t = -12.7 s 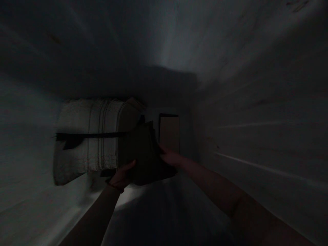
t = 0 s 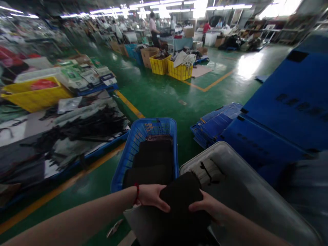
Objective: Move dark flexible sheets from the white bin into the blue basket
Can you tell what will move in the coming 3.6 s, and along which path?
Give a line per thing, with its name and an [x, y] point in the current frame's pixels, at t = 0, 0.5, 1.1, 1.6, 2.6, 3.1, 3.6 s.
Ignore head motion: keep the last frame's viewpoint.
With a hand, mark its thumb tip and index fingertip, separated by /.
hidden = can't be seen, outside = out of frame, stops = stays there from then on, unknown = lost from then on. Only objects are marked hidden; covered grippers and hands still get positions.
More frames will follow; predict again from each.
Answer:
stack of dark flexible sheets: [177, 208] [155, 187] [151, 137] [155, 145] hidden hidden hidden
left hand: [166, 215]/[174, 202] [128, 195]/[133, 192] [142, 134]/[138, 133] [151, 145]/[151, 136] [203, 182]/[203, 179] [207, 174]/[206, 169] [203, 175]/[203, 174]
right hand: [192, 212]/[186, 193] [178, 182]/[177, 177] [160, 135]/[161, 134] [161, 148]/[165, 143] [213, 216]/[211, 212] [209, 179]/[210, 178] [207, 179]/[208, 179]

